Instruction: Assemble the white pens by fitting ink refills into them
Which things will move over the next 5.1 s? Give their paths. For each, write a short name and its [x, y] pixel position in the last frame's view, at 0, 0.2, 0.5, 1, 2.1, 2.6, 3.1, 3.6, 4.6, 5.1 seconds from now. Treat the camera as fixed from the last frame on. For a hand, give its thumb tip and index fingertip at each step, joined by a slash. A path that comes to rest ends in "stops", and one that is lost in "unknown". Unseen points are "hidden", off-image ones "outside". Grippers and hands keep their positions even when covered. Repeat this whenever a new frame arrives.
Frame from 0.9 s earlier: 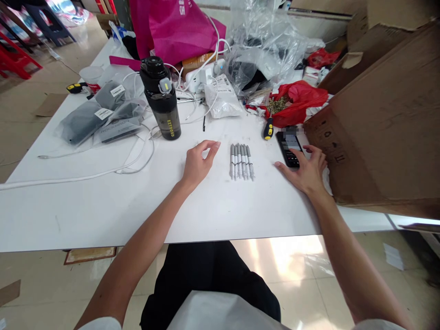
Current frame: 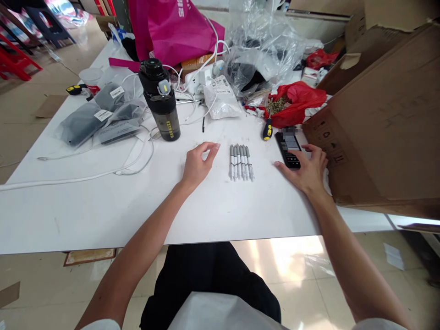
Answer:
left hand: [219, 145]/[219, 150] [219, 145]/[219, 151] [220, 146]/[220, 151] [221, 147]/[221, 152] [220, 148]/[220, 152] [219, 149]/[220, 153] [218, 146]/[212, 158] [220, 147]/[213, 160] [225, 156]/[219, 164] [234, 162]/[228, 163]
right hand: [276, 163]/[287, 153] [277, 162]/[287, 152] [279, 154]/[289, 146] [278, 152]/[288, 144] [280, 152]/[292, 141] [281, 152]/[292, 146] [268, 169]/[282, 183] stops

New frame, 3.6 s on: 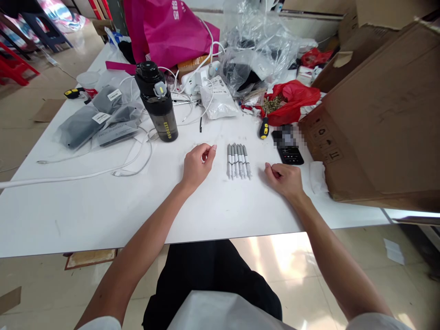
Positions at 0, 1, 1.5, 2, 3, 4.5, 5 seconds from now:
white pen with grey grip: [230, 160] [230, 160] [228, 162] [228, 134] [207, 145] stops
left hand: [217, 146]/[211, 159] [222, 156]/[216, 163] [232, 161]/[226, 162] [235, 137]/[227, 138] [196, 136]/[197, 130] [200, 136]/[191, 146] [206, 142]/[201, 141]
right hand: [266, 165]/[280, 179] [266, 165]/[280, 179] [266, 165]/[279, 179] [266, 164]/[279, 177] [211, 153]/[214, 157] [209, 152]/[211, 154] [210, 150]/[207, 153]

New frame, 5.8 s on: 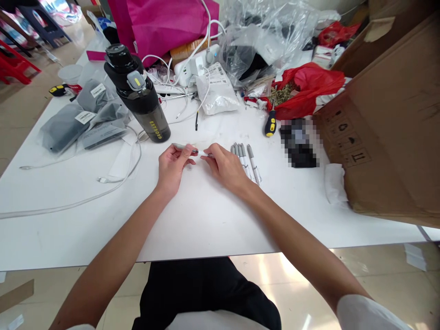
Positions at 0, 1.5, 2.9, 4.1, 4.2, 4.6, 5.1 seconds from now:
left hand: [193, 143]/[189, 149] [189, 139]/[186, 145] [205, 153]/[201, 151] [201, 150]/[197, 148] [200, 149]/[197, 148] [199, 148]/[195, 146] [195, 145]/[192, 145]

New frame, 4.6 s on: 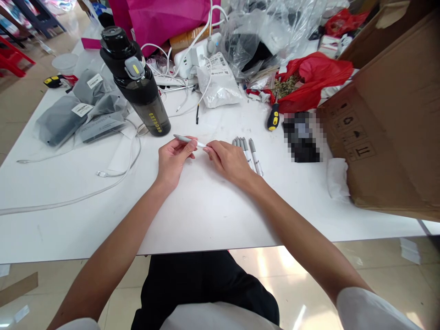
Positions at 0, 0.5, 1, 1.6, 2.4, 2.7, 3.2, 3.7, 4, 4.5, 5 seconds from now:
white pen with grey grip: [197, 143] [195, 142] [195, 142] [195, 139] [248, 144] [250, 143] [242, 143] [219, 152] [201, 144] [189, 158] [188, 160]
left hand: [200, 140]/[196, 140] [196, 138]/[193, 138] [195, 136]/[193, 138] [192, 134]/[192, 136] [186, 128]/[193, 142] [185, 127]/[192, 142] [211, 149]/[210, 149] [212, 154]/[212, 153] [187, 131]/[185, 131] [192, 141]/[184, 134] [193, 147]/[192, 141]
right hand: [205, 149]/[206, 151] [203, 151]/[206, 148] [205, 148]/[209, 155] [205, 141]/[211, 149] [272, 102]/[258, 135] [279, 102]/[263, 137] [266, 104]/[251, 133] [226, 140]/[217, 158] [204, 152]/[202, 146] [219, 143]/[231, 140] [227, 142]/[235, 145]

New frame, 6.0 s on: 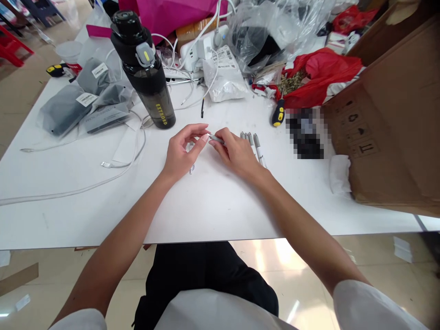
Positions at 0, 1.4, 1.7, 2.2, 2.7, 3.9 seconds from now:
white pen with grey grip: [227, 145] [209, 143] [211, 138] [210, 141] [211, 140] [209, 138]
left hand: [212, 136]/[209, 130] [198, 123]/[190, 133] [208, 133]/[200, 127] [209, 133]/[204, 126] [207, 130]/[201, 135] [209, 131]/[198, 137]
right hand: [211, 141]/[215, 142] [209, 143]/[210, 155] [213, 139]/[213, 150] [211, 142]/[213, 153] [213, 141]/[213, 149] [213, 139]/[210, 141]

